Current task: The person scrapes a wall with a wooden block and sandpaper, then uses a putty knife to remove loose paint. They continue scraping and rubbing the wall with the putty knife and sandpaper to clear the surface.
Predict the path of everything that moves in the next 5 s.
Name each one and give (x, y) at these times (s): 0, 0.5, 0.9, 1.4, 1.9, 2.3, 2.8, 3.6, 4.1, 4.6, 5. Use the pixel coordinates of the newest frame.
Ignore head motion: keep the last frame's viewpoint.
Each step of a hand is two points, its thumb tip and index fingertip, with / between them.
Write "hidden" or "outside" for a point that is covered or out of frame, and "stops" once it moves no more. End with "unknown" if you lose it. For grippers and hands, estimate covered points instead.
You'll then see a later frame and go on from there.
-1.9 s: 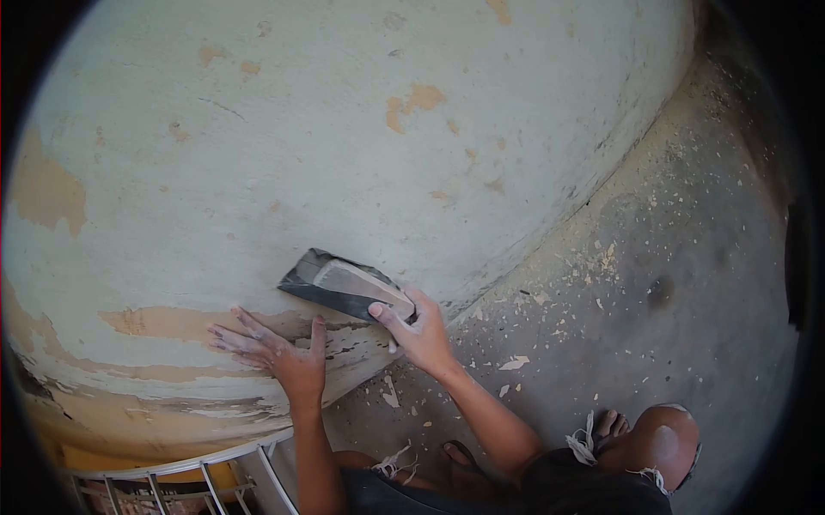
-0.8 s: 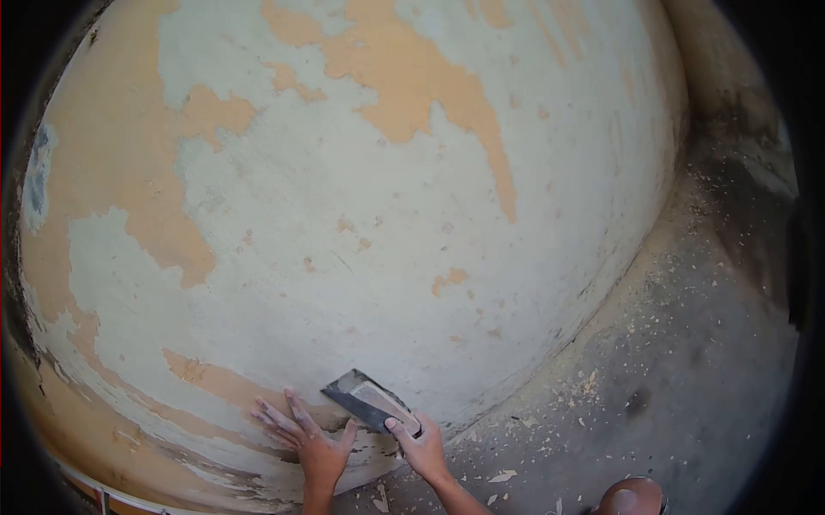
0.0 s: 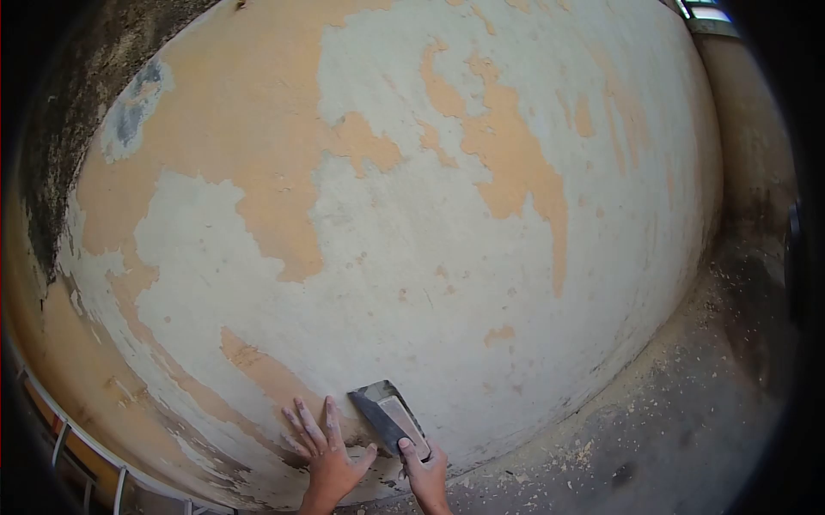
wooden block wrapped in dark sandpaper: (389, 420) (397, 430) (385, 433) (356, 439) (353, 456) (354, 453) (367, 460) (368, 466) (372, 469) (387, 477) (391, 474)
left hand: (373, 452)/(324, 401) (354, 451)/(306, 405) unknown
right hand: (403, 443)/(408, 453) (406, 442)/(409, 451) (399, 448)/(404, 455) (375, 455)/(383, 458) (370, 468)/(381, 475) (372, 468)/(378, 472) (384, 472)/(390, 474) (383, 476)/(388, 479) (384, 478)/(389, 481) (398, 486)/(403, 487) (400, 481)/(404, 483)

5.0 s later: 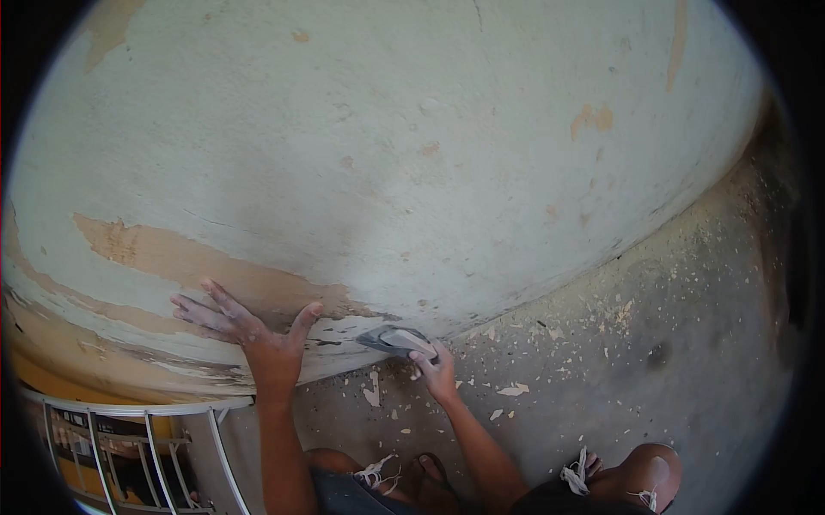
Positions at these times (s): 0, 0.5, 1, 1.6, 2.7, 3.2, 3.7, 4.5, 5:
wooden block wrapped in dark sandpaper: (397, 342) (408, 341) (392, 332) (420, 337) (398, 328) (418, 340) (412, 333) (400, 326) (369, 327)
right hand: (410, 353)/(415, 352) (418, 345)/(422, 345) (412, 343)/(417, 339) (432, 345)/(435, 346) (418, 342)/(420, 339) (432, 347)/(433, 345) (427, 344)/(428, 341) (419, 338)/(423, 341) (398, 344)/(407, 334)

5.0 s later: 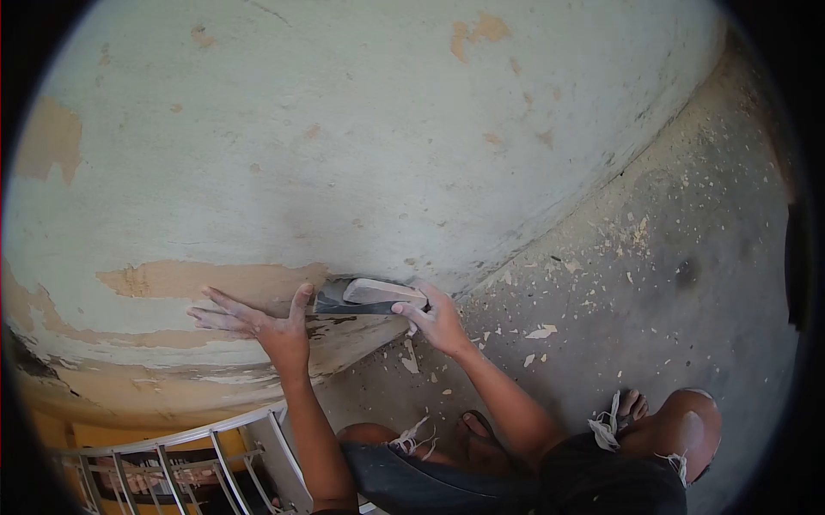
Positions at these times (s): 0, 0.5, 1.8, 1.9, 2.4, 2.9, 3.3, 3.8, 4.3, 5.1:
wooden block wrapped in dark sandpaper: (369, 296) (407, 290) (413, 296) (397, 302) (378, 302) (383, 303) (390, 301) (410, 299) (393, 292) (375, 289)
right hand: (398, 306)/(408, 295) (425, 298)/(428, 295) (423, 309)/(429, 308) (418, 309)/(424, 308) (406, 306)/(416, 302) (404, 308)/(410, 303) (411, 307)/(419, 301) (425, 305)/(429, 304) (413, 303)/(418, 299) (399, 301)/(410, 291)

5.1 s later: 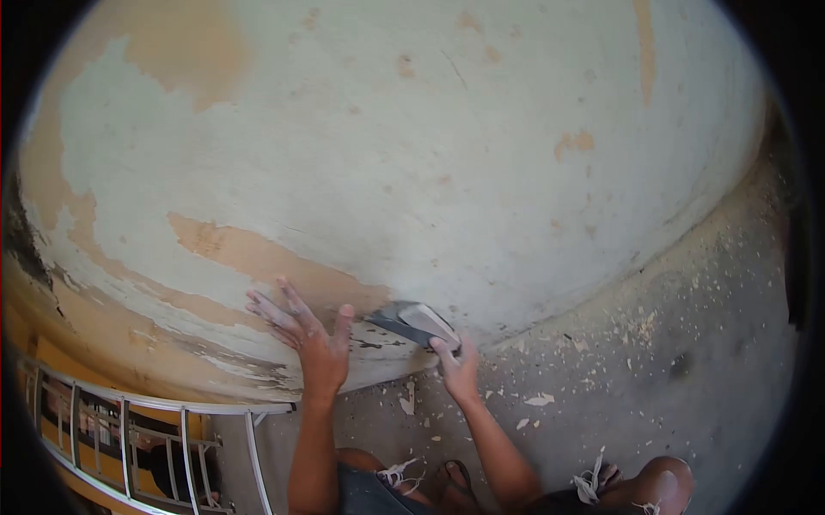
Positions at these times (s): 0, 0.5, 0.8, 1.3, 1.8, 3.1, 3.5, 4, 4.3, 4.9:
wooden block wrapped in dark sandpaper: (414, 324) (395, 321) (416, 325) (415, 319) (431, 336) (404, 379) (296, 373) (298, 405) (292, 410) (327, 345)
left hand: (352, 308)/(276, 279) (336, 302)/(275, 281) unknown
right hand: (434, 340)/(443, 334) (421, 341)/(432, 334) (435, 342)/(437, 343) (437, 334)/(444, 331) (447, 346)/(445, 344) (430, 381)/(427, 382) (337, 381)/(331, 377) (347, 402)/(333, 397) (364, 401)/(337, 384) (393, 368)/(373, 353)

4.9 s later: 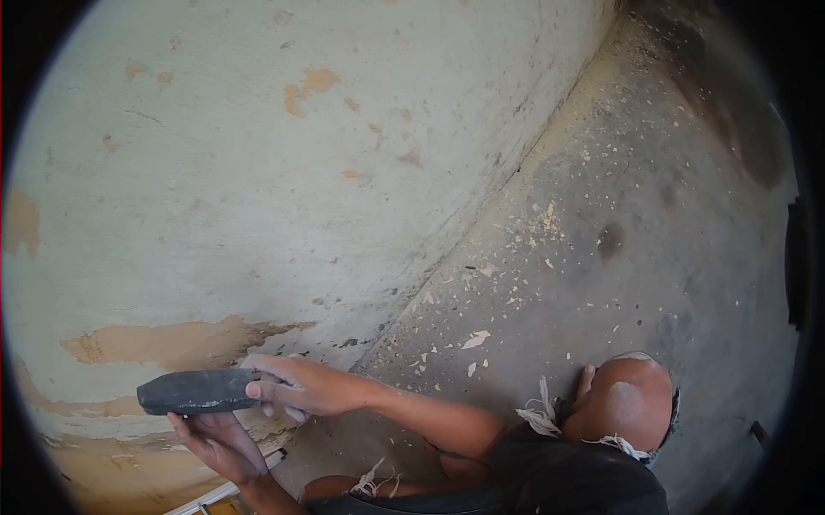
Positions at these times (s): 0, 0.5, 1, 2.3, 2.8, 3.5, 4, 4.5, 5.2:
wooden block wrapped in dark sandpaper: (204, 391) (215, 395) (229, 400) (210, 386) (206, 384) (218, 379) (205, 384) (210, 384) (252, 399)
left hand: (169, 421)/(172, 386) (186, 425)/(183, 390) (193, 432)/(185, 363) (195, 404)/(194, 386) (180, 393)/(186, 382) (195, 399)/(200, 365) (192, 386)/(194, 376) (192, 387)/(202, 374) (242, 420)/(232, 378)
right hand: (250, 389)/(244, 381) (256, 375)/(243, 390) (263, 367)/(256, 385) (256, 378)/(252, 383) (262, 417)/(248, 373) (274, 370)/(259, 401) (253, 411)/(239, 368) (243, 413)/(234, 351) (301, 395)/(258, 394)

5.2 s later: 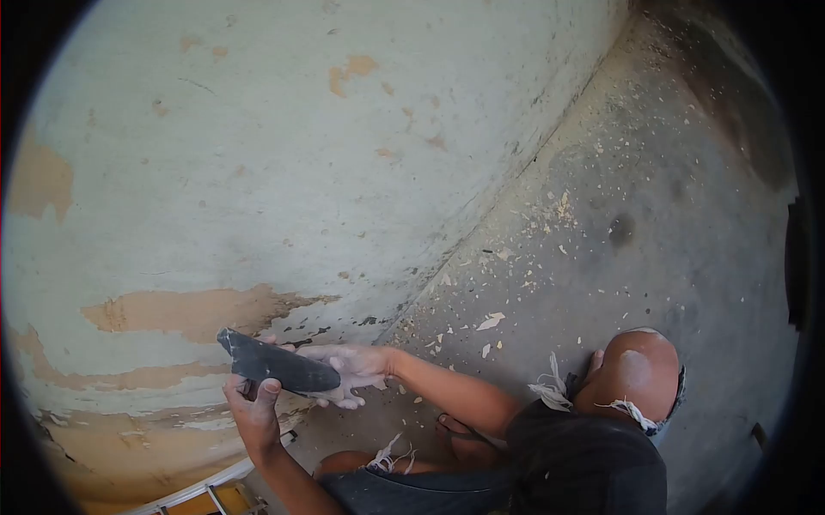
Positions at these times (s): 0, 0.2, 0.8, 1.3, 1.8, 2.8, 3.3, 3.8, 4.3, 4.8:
wooden block wrapped in dark sandpaper: (278, 364) (261, 349) (245, 352) (242, 364) (234, 365) (313, 360) (387, 344) (368, 344) (378, 329) (374, 332)
left hand: (270, 381)/(259, 344) (241, 353)/(249, 327) (209, 359)/(198, 348) (198, 376)/(209, 328) (195, 379)/(208, 336) (315, 363)/(305, 358) (312, 343)/(295, 325) (312, 322)/(271, 301) (305, 295)/(258, 282) (303, 294)/(258, 281)
right hand: (329, 359)/(283, 362) (295, 359)/(274, 347) (282, 367)/(275, 354) (282, 379)/(274, 364) (283, 390)/(277, 364) (325, 389)/(318, 368) (385, 361)/(384, 351) (369, 357)/(368, 349) (380, 337)/(379, 339) (378, 347)/(378, 350)

